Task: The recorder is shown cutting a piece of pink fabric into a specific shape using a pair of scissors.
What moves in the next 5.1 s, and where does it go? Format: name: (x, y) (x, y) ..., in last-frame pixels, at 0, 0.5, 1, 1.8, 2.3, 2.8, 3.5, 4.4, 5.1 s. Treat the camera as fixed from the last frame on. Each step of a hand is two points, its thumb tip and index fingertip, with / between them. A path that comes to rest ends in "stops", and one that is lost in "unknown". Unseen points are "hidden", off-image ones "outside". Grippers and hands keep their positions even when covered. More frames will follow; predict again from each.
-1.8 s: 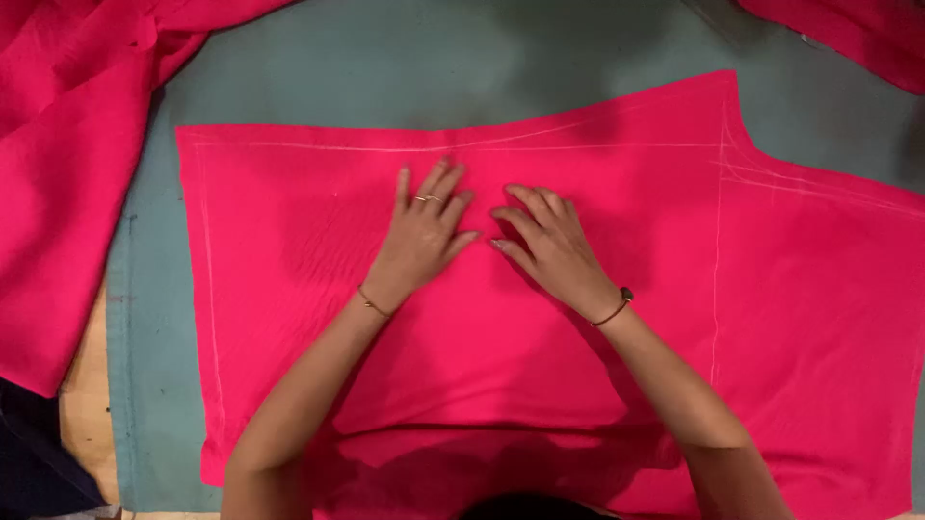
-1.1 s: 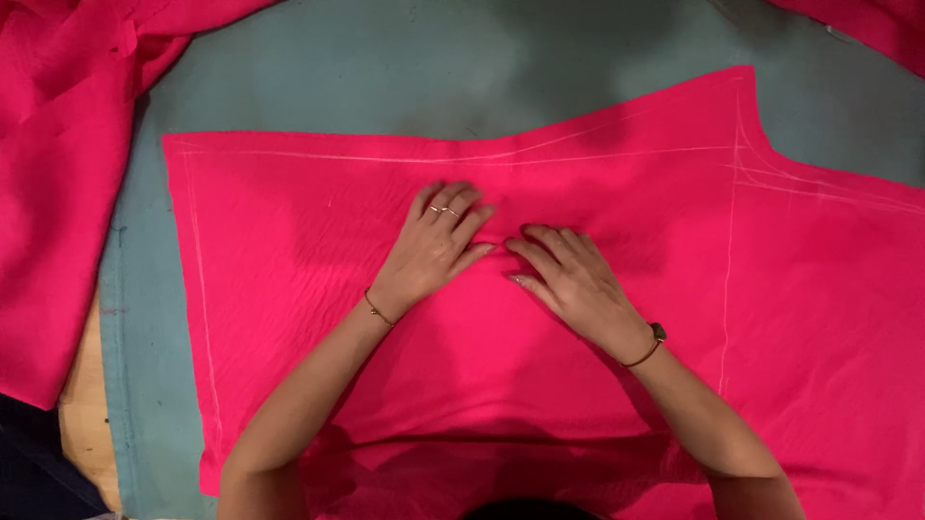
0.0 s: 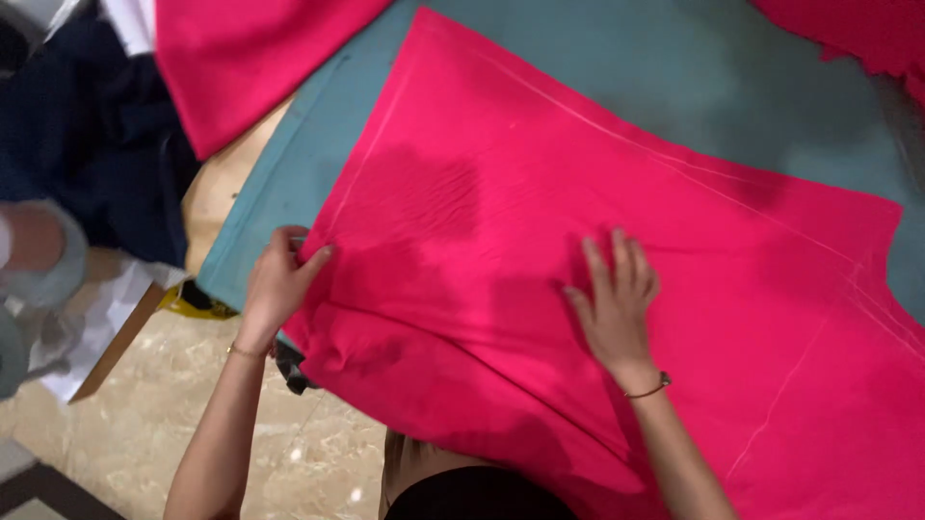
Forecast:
pink fabric panel with chalk lines: (636, 339) (642, 333) (632, 334) (625, 327) (622, 331) (609, 347) (614, 366) (618, 337) (662, 379)
left hand: (329, 251)/(301, 235) (364, 246)/(367, 230) (365, 283)/(367, 262) (357, 171)/(331, 157) (357, 144)/(339, 146) (386, 141)/(366, 100) (475, 231)/(469, 173) (610, 357)/(630, 305) outside/(809, 513)
right hand: (568, 288)/(591, 242) (514, 314)/(523, 266) (519, 313)/(528, 263) (501, 217)/(505, 179) (480, 192)/(488, 153) (467, 243)/(471, 205) (601, 337)/(635, 301) (753, 504)/(811, 499) outside

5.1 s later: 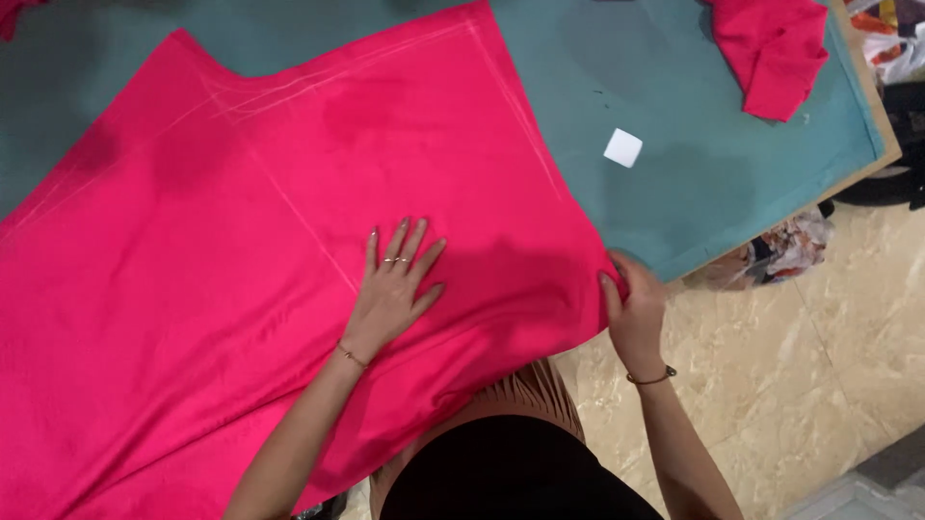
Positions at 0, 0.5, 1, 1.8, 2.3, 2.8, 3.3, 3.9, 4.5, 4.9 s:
pink fabric panel with chalk lines: (238, 303) (245, 295) (245, 292) (240, 293) (165, 309) (227, 297) (227, 318) (268, 318) (265, 322) (260, 331)
left hand: (445, 287)/(442, 237) (429, 296)/(445, 272) (437, 285)/(426, 269) (436, 284)/(420, 266) (303, 297)/(287, 275) (261, 301)/(248, 283) (261, 260)/(239, 243) (148, 193)/(130, 191) (140, 185)/(127, 187) (150, 196)/(115, 192)
right hand: (603, 275)/(613, 254) (611, 258)/(613, 242) (594, 261)/(597, 238) (602, 249)/(606, 226) (420, 286)/(406, 251) (371, 213)/(361, 164) (384, 222)/(372, 183) (263, 116)/(270, 100) (267, 101)/(278, 102) (255, 96)/(260, 86)

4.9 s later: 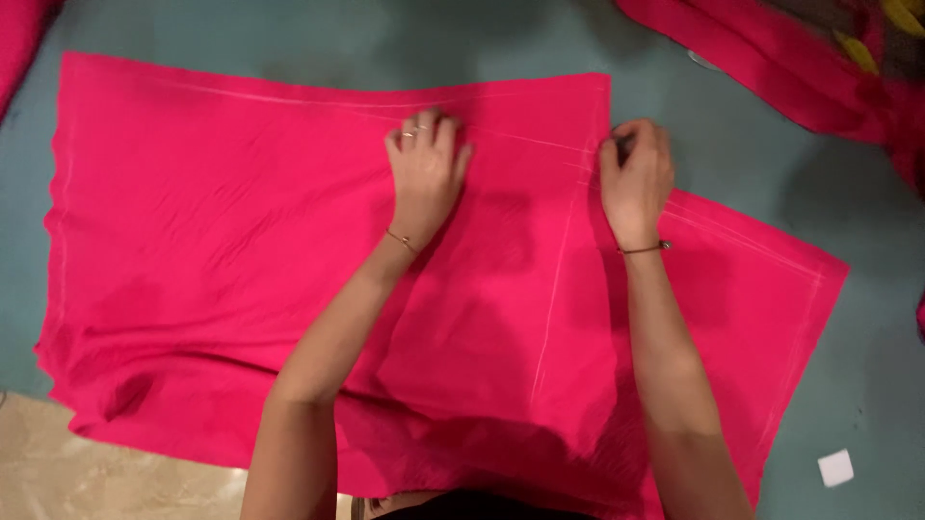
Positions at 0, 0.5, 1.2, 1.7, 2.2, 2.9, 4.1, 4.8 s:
pink fabric panel with chalk lines: (441, 306) (450, 301) (424, 315) (428, 306) (424, 312) (468, 323) (422, 362) (440, 358)
left hand: (464, 144)/(448, 123) (465, 187)/(458, 157) (353, 167)/(333, 148) (298, 144)/(278, 128) (265, 159)/(234, 132) (122, 238)/(90, 237) (239, 255)/(187, 229) (189, 259)/(122, 259)
right hand: (609, 140)/(620, 136) (492, 170)/(500, 145) (438, 175)/(444, 156) (372, 204)/(370, 177) (374, 188)/(367, 153) (415, 191)/(401, 156) (228, 224)/(213, 187) (228, 246)/(201, 207)

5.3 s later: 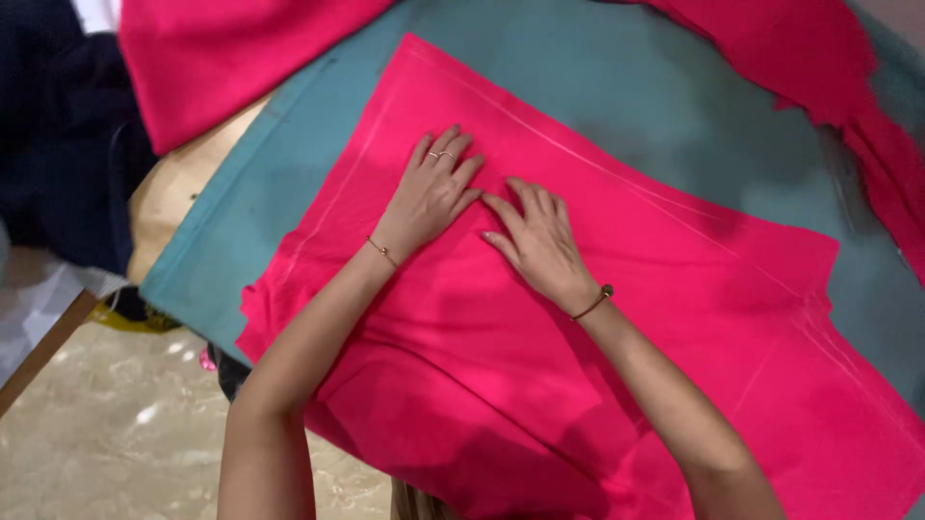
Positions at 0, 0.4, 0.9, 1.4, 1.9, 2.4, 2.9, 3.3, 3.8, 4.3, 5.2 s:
pink fabric panel with chalk lines: (622, 368) (642, 381) (642, 376) (651, 374) (656, 401) (654, 420) (634, 413) (609, 401) (598, 388) (603, 381) (606, 408)
left hand: (477, 188)/(474, 150) (528, 170)/(531, 149) (440, 103)/(428, 73) (434, 68)/(429, 33) (574, 242)/(589, 204) (613, 293)/(649, 268) (598, 305)/(635, 271) (602, 316)/(643, 285) (623, 337)/(669, 301) (620, 315)/(660, 280) (765, 329)/(777, 321)
right hand: (485, 234)/(491, 192) (579, 221)/(592, 192) (602, 178)/(620, 153) (619, 173)/(629, 156) (651, 298)/(676, 271) (610, 424)/(616, 413) (619, 404)/(634, 380) (644, 442)/(659, 423) (644, 399)/(663, 387) (696, 441)/(725, 419) (759, 486)/(784, 464)

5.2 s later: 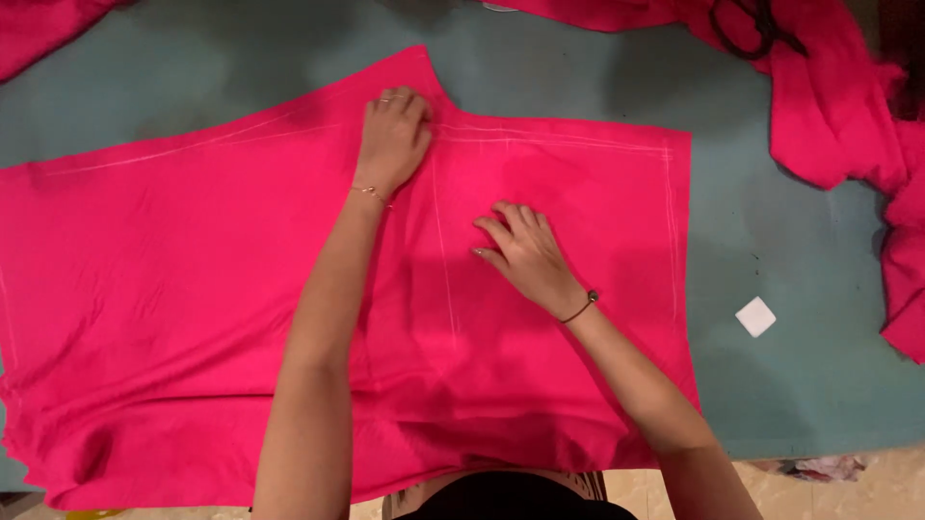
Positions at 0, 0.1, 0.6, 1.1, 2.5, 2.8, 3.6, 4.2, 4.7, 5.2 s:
pink fabric panel with chalk lines: (335, 296) (336, 294) (312, 279) (315, 273) (307, 281) (293, 278) (287, 294) (270, 289) (279, 280) (306, 283)
left hand: (424, 127)/(424, 114) (420, 122)/(418, 101) (464, 213)/(467, 161) (468, 219)/(470, 165) (486, 272)/(488, 261) (479, 263)/(475, 242) (417, 197)/(400, 152) (411, 203)/(398, 150) (497, 319)/(519, 281) (494, 316)/(506, 302)
right hand: (478, 252)/(481, 220) (483, 252)/(487, 220) (510, 216)/(518, 182) (534, 200)/(546, 163) (627, 159)/(635, 165) (601, 163)/(624, 146) (430, 203)/(435, 174) (499, 196)/(511, 165) (564, 350)/(579, 319) (634, 358)/(644, 346)

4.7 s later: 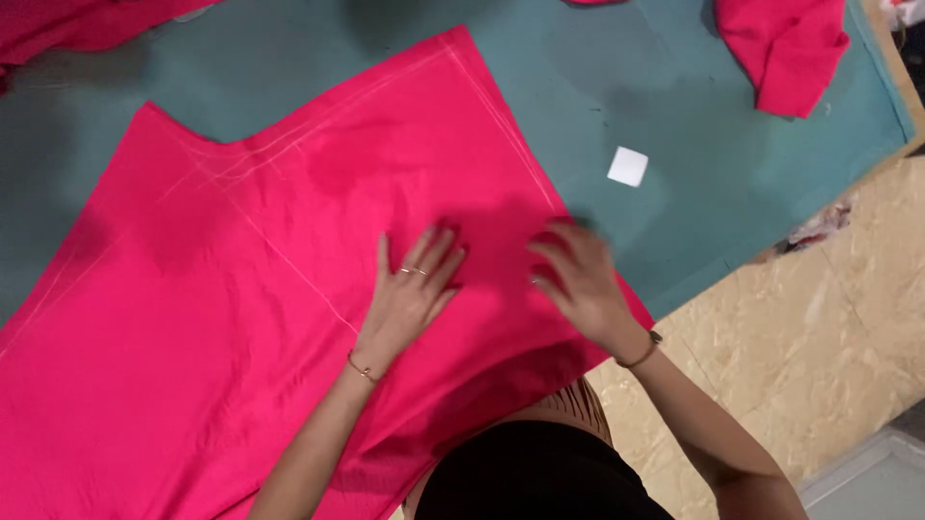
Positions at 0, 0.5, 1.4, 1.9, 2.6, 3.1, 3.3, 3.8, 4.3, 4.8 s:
pink fabric panel with chalk lines: (224, 361) (240, 357) (234, 345) (226, 337) (229, 329) (227, 309) (224, 315) (228, 319) (227, 328) (232, 349)
left hand: (456, 288)/(456, 243) (452, 286)/(456, 268) (437, 278)/(441, 261) (430, 272)/(430, 257) (427, 284)/(427, 267) (426, 286)/(428, 267) (424, 286)/(428, 268) (431, 281)/(426, 261) (434, 277)/(422, 267) (479, 257)/(473, 235)
right hand: (529, 288)/(528, 251) (600, 261)/(604, 245) (598, 262)/(602, 250) (614, 287)/(612, 273) (558, 207)/(560, 189) (542, 190)/(547, 188) (548, 178)/(557, 178) (540, 176)/(555, 155) (576, 161)/(583, 152) (560, 286)/(567, 258)

